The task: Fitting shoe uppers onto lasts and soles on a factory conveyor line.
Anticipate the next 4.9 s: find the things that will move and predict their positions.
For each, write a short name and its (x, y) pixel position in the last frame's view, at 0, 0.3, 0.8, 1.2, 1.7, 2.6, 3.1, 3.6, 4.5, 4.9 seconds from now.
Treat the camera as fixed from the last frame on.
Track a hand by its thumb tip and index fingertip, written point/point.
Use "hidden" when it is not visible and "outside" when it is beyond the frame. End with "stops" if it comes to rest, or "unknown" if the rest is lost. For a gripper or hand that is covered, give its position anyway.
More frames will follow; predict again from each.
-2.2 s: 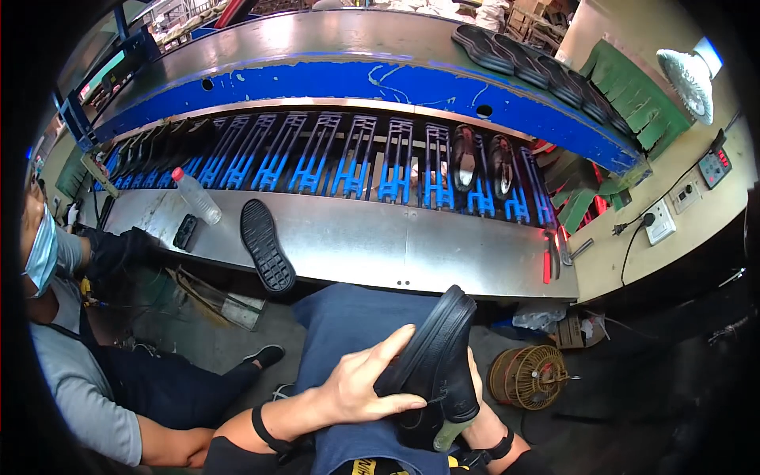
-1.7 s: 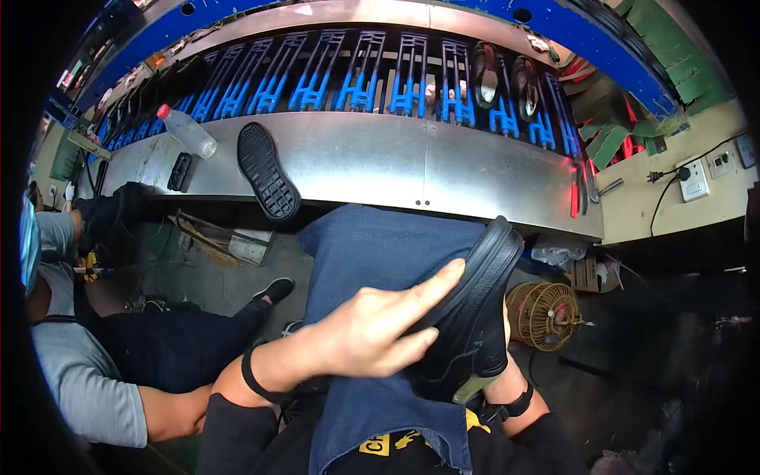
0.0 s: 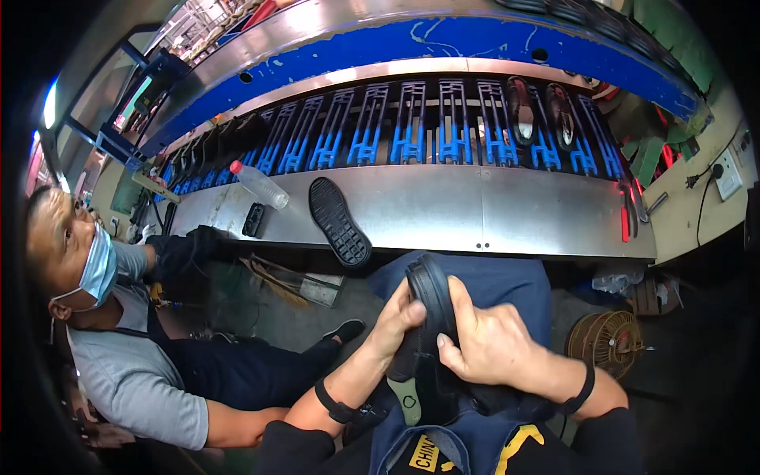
black shoe with sole on green last: (427, 338) (432, 332) (458, 322) (475, 314) (486, 260) (488, 257) (475, 286) (477, 283) (548, 308) (539, 245)
left hand: (415, 301)/(436, 274) (439, 263)/(461, 269) (450, 242)/(472, 248) (446, 423)/(446, 419) (478, 326)/(482, 299) (479, 323)/(497, 280) (473, 308)/(448, 264) (480, 313)/(454, 259) (502, 363)/(522, 314) (510, 322)/(529, 265)
right hand: (447, 341)/(458, 284) (479, 368)/(466, 335) (495, 239)/(479, 248) (484, 421)/(488, 415) (500, 319)/(504, 295) (504, 317)/(489, 292) (479, 308)/(507, 254) (480, 302)/(487, 259) (572, 307)/(552, 313) (572, 256)/(552, 269)

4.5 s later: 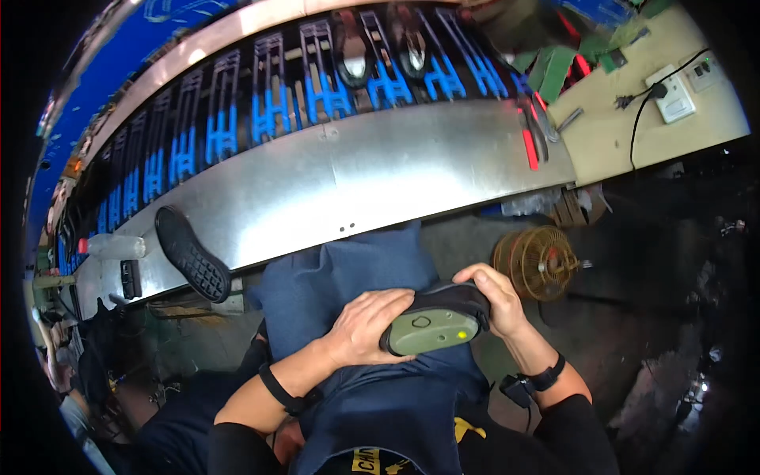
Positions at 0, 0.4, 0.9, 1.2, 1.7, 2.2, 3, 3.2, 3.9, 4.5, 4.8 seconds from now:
black shoe with sole on green last: (435, 321) (389, 251) (180, 175) (162, 144) stops
black shoe upper on green last: (350, 50) (350, 50) (367, 86) (377, 107) (371, 156) (405, 168) (410, 318) (393, 351) (358, 438) (360, 462) (365, 460)
black rubber sole: outside outside outside outside outside (315, 311) (290, 340) (289, 359) (296, 392) (324, 396) (329, 394)
left hand: (413, 357)/(414, 299) (401, 319)/(402, 243) (168, 148)/(165, 146) (251, 157)/(242, 134) outside (375, 397)/(372, 393) (210, 303)/(263, 272) (211, 316)/(269, 289) (248, 403)/(305, 344) (270, 440)/(334, 382) (275, 436)/(335, 384)
right hand: (478, 273)/(455, 282) (461, 214)/(439, 233) (304, 87)/(321, 76) (417, 136)/(413, 108) (417, 197)/(429, 167) (438, 157)/(443, 107) (437, 299)/(402, 306) (442, 324)/(384, 331) (404, 409)/(347, 374) (412, 403)/(358, 370) (413, 401)/(360, 366)

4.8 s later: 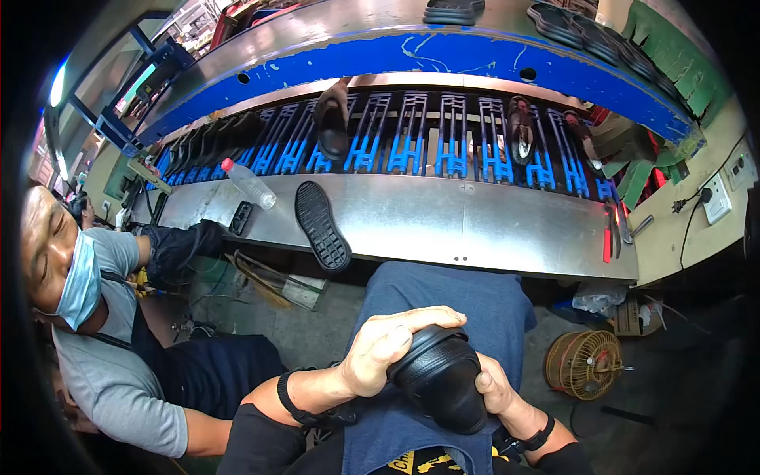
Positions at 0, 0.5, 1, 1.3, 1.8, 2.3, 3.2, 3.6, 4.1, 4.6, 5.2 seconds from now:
black shoe upper on green last: (448, 386) (446, 389) (459, 381) (497, 357) (493, 361) (482, 356) (483, 358) (496, 352) (496, 352) (383, 317) (403, 350)
black rubber sole: (427, 344) (428, 349) (446, 340) (484, 318) (481, 312) (473, 305) (481, 306) (488, 310) (492, 310) (429, 296) (448, 335)
left hand: (400, 333)/(452, 322) (400, 339)/(450, 327) (448, 381)/(447, 309) (478, 372)/(473, 293) (442, 330)/(479, 286) (467, 319)/(466, 270) (466, 317)/(472, 265) (470, 363)/(474, 286) (455, 357)/(468, 290) (367, 293)/(399, 274) (381, 332)/(434, 316)
right hand: (483, 375)/(440, 353) (481, 377)/(438, 356) (493, 365)/(446, 352) (524, 325)/(475, 314) (497, 328)/(467, 351) (516, 327)/(458, 324) (514, 325)/(455, 341) (492, 332)/(469, 319) (493, 335)/(483, 309) (430, 356)/(449, 336) (454, 331)/(439, 286)

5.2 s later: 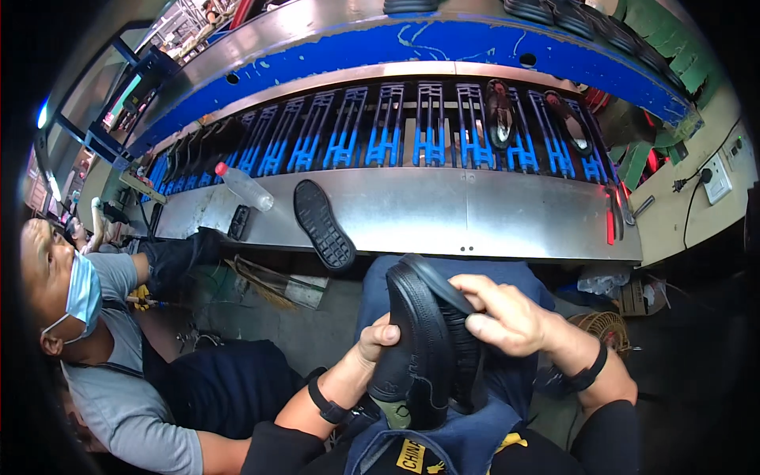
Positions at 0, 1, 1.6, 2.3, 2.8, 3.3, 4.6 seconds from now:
black shoe upper on green last: (414, 347) (420, 338) (431, 338) (470, 309) (468, 298) (475, 278) (485, 309)
black rubber sole: (457, 327) (457, 312) (470, 303) (471, 326) (467, 356) (481, 325) (483, 383)
left hand: (392, 330)/(443, 309) (399, 306)/(444, 304) (414, 298)/(446, 291) (431, 261)/(455, 258) (464, 405)/(464, 399) (470, 356)/(477, 339) (440, 384)/(476, 283)
right hand: (466, 325)/(448, 280) (468, 296)/(449, 273) (471, 312)/(464, 282) (485, 254)/(475, 247) (492, 404)/(495, 391) (496, 354)/(496, 335) (557, 324)/(518, 268)

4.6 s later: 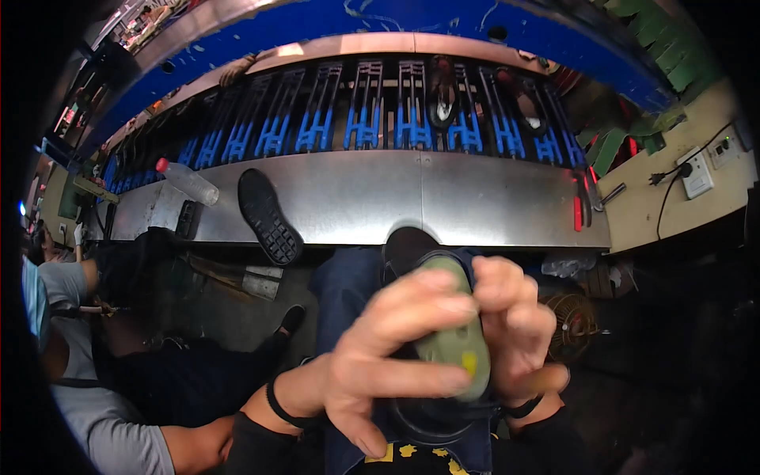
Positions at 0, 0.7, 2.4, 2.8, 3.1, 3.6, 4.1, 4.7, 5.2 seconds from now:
black shoe upper on green last: (437, 327) (420, 302) (282, 110) stops
black shoe upper on green last: (442, 91) (442, 91) (454, 107) (511, 169) (509, 176) (588, 293) (490, 359) (398, 430) (405, 454)
black rubber sole: (437, 418) (423, 273) (288, 134) stops
black rubber sole: hidden hidden outside outside outside (355, 307) (351, 323) (371, 342) (387, 350)
left hand: (390, 414)/(424, 301) (430, 307)/(417, 251) (359, 121)/(367, 97) outside outside (412, 377)/(401, 371) (304, 285)/(333, 246) (329, 327)/(399, 306) (353, 349)/(414, 327)
right hand: (522, 343)/(475, 280) (427, 299)/(431, 253) (466, 135)/(466, 125) (492, 230)/(512, 204) (484, 228)/(503, 200) (553, 217)/(564, 192) (518, 339)/(466, 332) (447, 378)/(402, 348) (450, 377)/(407, 349)

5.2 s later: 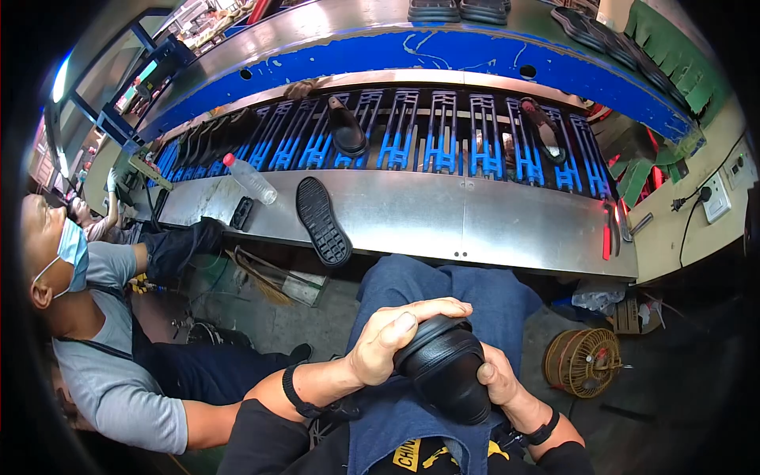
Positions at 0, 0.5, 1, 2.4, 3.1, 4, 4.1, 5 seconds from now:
black shoe upper on green last: (451, 378) (451, 375) (459, 378) (475, 306) (412, 338) (475, 294) (474, 287) (472, 295)
black rubber sole: (430, 337) (432, 336) (443, 343) (473, 240) (449, 310) (459, 345) (465, 333) (475, 339)
left hand: (407, 320)/(459, 312) (408, 322)/(459, 312) (442, 380)/(458, 309) (489, 320)/(443, 247) (396, 311)/(439, 288) (436, 282)/(443, 287) (434, 284)/(445, 283) (457, 387)/(468, 377)
right hand: (482, 368)/(445, 345) (482, 365)/(446, 345) (489, 368)/(451, 344) (509, 306)/(484, 282) (454, 321)/(442, 265) (462, 329)/(461, 282) (466, 309)/(464, 270) (489, 384)/(488, 368)

